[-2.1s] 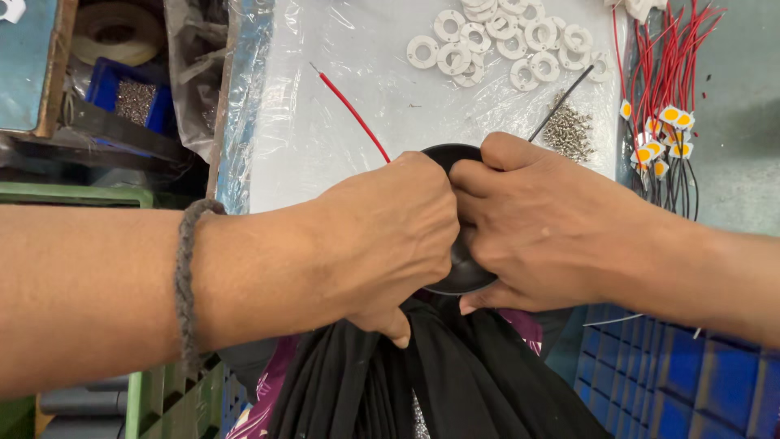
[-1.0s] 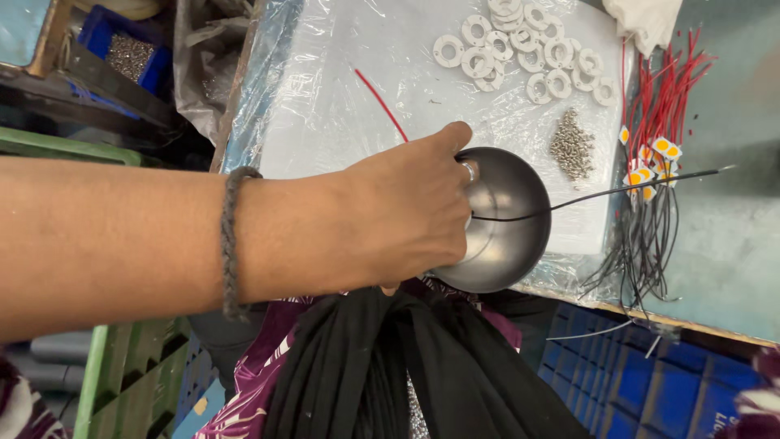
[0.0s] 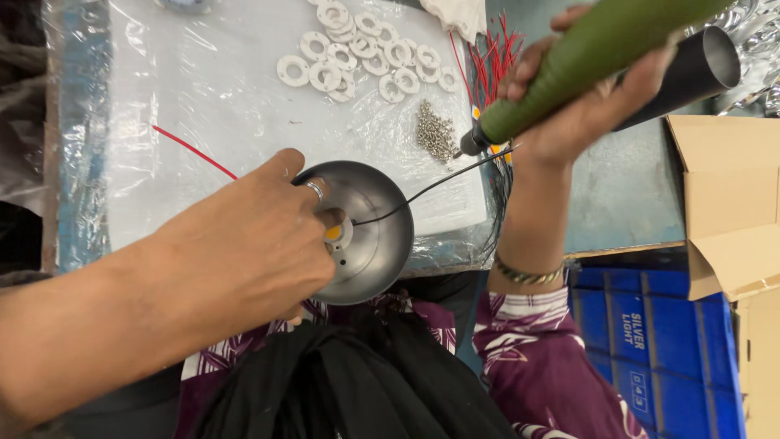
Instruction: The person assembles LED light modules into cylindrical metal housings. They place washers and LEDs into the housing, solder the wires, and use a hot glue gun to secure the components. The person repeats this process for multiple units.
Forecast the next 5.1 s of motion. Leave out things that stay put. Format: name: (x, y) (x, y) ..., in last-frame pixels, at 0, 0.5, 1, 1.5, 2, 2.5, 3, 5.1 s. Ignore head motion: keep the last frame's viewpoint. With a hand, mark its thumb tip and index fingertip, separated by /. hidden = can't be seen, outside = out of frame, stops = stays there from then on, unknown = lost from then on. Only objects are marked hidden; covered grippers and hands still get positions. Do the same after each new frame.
black cylindrical metal housing with wired LED: (345, 232) (341, 231) (344, 226) (375, 209) (381, 212) (379, 214) (375, 215) (387, 166)
green electric screwdriver: (585, 61) (584, 75) (626, 92) (655, 194) (549, 186) (540, 186) (533, 187) (506, 86)
left hand: (285, 299)/(249, 282) (284, 308)/(244, 279) (282, 299)/(249, 271) (304, 286)/(287, 250) (319, 276)/(297, 255) (308, 295)/(299, 260) (317, 278)/(295, 258) (342, 234)/(371, 193)
right hand: (671, 55)/(557, 43) (602, 107)/(522, 83) (692, 131)/(571, 87) outside/(719, 223) (696, 218)/(566, 190) (712, 232)/(547, 139) (722, 235)/(533, 151) (596, 61)/(535, 32)

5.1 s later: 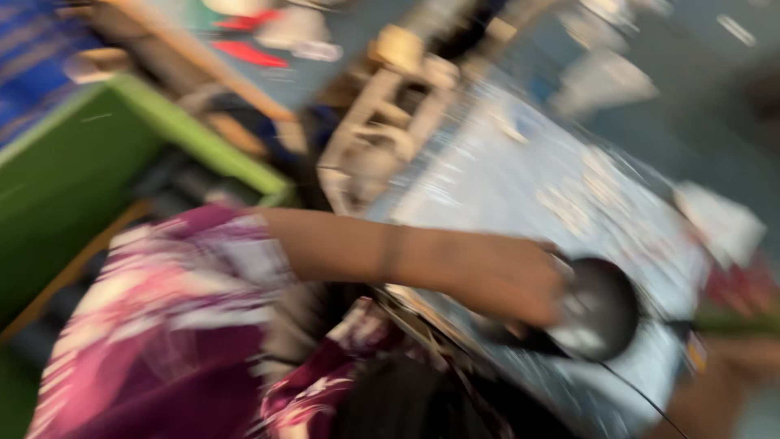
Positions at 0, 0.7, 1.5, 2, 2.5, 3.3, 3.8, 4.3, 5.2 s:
black cylindrical metal housing with wired LED: (585, 310) (548, 318) (588, 323) stops
green electric screwdriver: (737, 323) outside outside outside outside outside outside outside outside
left hand: (514, 333)/(561, 320) (492, 327)/(519, 328) unknown
right hand: outside outside outside/(762, 283) outside/(766, 280) outside/(761, 263) outside outside outside outside

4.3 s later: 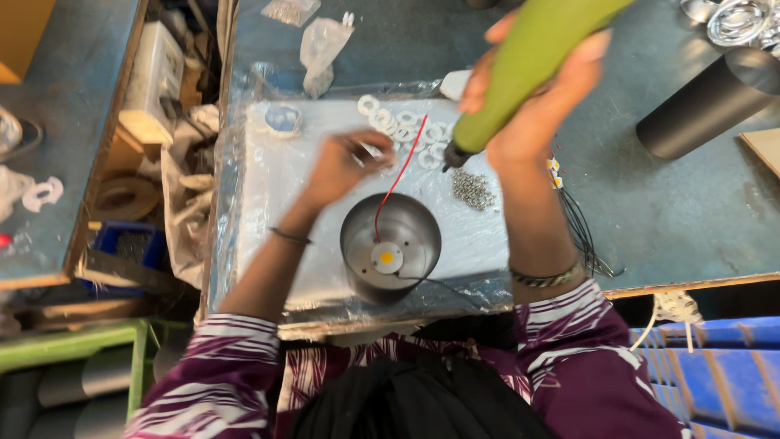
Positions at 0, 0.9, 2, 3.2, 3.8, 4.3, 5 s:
green electric screwdriver: (530, 61) (532, 88) (586, 151) (571, 152) (569, 157) (535, 168) (502, 159)
left hand: (394, 157)/(396, 141) (351, 189)/(343, 192) (346, 198)/(339, 190) (419, 254)/(405, 239) (394, 344)/(376, 288) (387, 360)/(363, 292) (391, 364)/(366, 296)
right hand: (610, 55)/(501, 52) (562, 99)/(500, 89) (698, 116)/(626, 133) (753, 148)/(620, 78) (729, 154)/(609, 90) (672, 153)/(560, 104) (643, 149)/(492, 135)

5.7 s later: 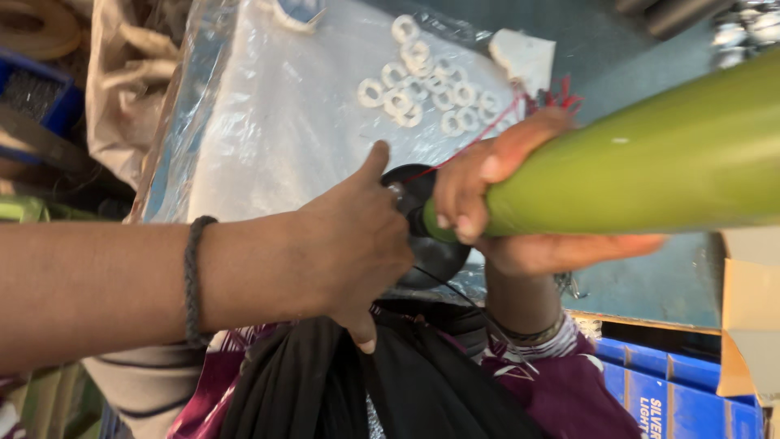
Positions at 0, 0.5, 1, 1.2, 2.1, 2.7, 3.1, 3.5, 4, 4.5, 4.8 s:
black cylindrical metal housing with wired LED: (414, 226) (402, 217) (411, 237) (409, 243) (407, 241) (359, 236) (354, 235) (348, 233) (324, 210) (342, 226) (355, 247)
green electric screwdriver: (609, 171) (624, 155) (626, 159) (593, 153) (588, 200) outside stops
left hand: (356, 348)/(352, 264) (426, 274)/(361, 159) (375, 307)/(420, 178) (378, 309)/(423, 177) (374, 300)/(427, 180) (357, 289)/(331, 171) (336, 276)/(346, 166) (333, 282)/(343, 161) (315, 270)/(314, 144) (327, 286)/(330, 160) (336, 299)/(344, 176)
right hand: (685, 243)/(493, 171) (646, 204)/(507, 136) (768, 212)/(539, 153) (733, 207)/(517, 157) (626, 224)/(473, 201) (433, 291)/(499, 212) (365, 316)/(361, 307) (394, 252)/(411, 223) (380, 233)/(368, 215) (370, 275)/(363, 255) (349, 290)/(343, 275)

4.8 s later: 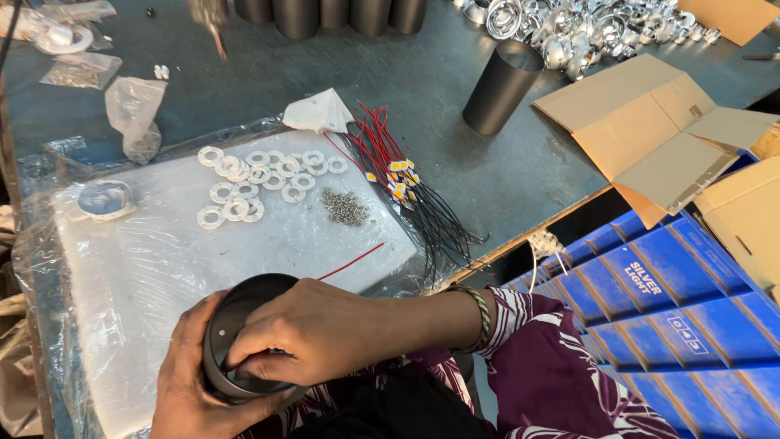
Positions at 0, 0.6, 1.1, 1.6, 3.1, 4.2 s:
black cylindrical metal housing with wired LED: (262, 339) (258, 348) (281, 350) (281, 354) (291, 353) (287, 334)
left hand: (284, 391)/(219, 293) (281, 406)/(216, 305) (302, 403)/(227, 318) (303, 410)/(228, 323) (322, 399)/(283, 312) (332, 382)/(294, 295)
right hand: (254, 379)/(243, 371) (265, 361)/(263, 348) (277, 350)/(273, 345) (283, 368)/(272, 355) (326, 363)/(322, 357) (355, 341)/(347, 334)

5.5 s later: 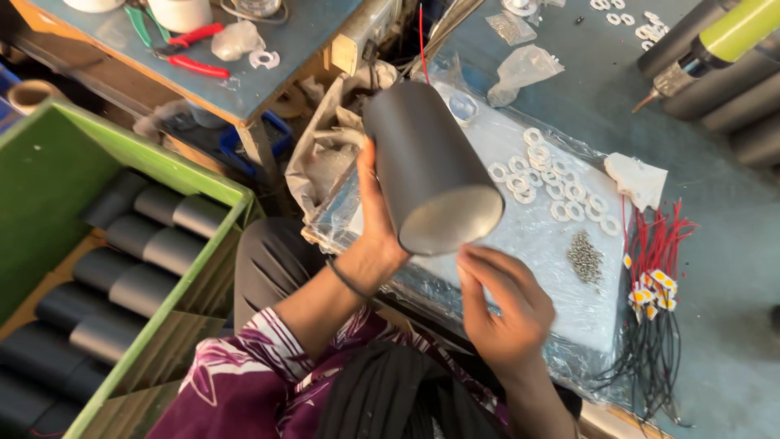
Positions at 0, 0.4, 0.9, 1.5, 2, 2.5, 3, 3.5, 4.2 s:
black cylindrical metal housing with wired LED: (433, 168) (459, 219) (436, 196) (495, 282) (467, 263) (453, 245) (456, 253) stops
left hand: (365, 140)/(426, 136) (399, 187)/(455, 189) (353, 162)/(422, 160) (440, 342)/(459, 199) (454, 313)/(473, 219) (445, 295)/(447, 194) (447, 304)/(448, 203) (451, 307)/(459, 215) (456, 311)/(482, 224)
right hand: (470, 265)/(472, 254) (445, 251)/(442, 240) (441, 327)/(434, 330) (565, 283)/(548, 226) (493, 255)/(495, 237) (472, 249)/(487, 234) (470, 272)/(469, 250) (450, 278)/(447, 260) (465, 286)/(470, 256)

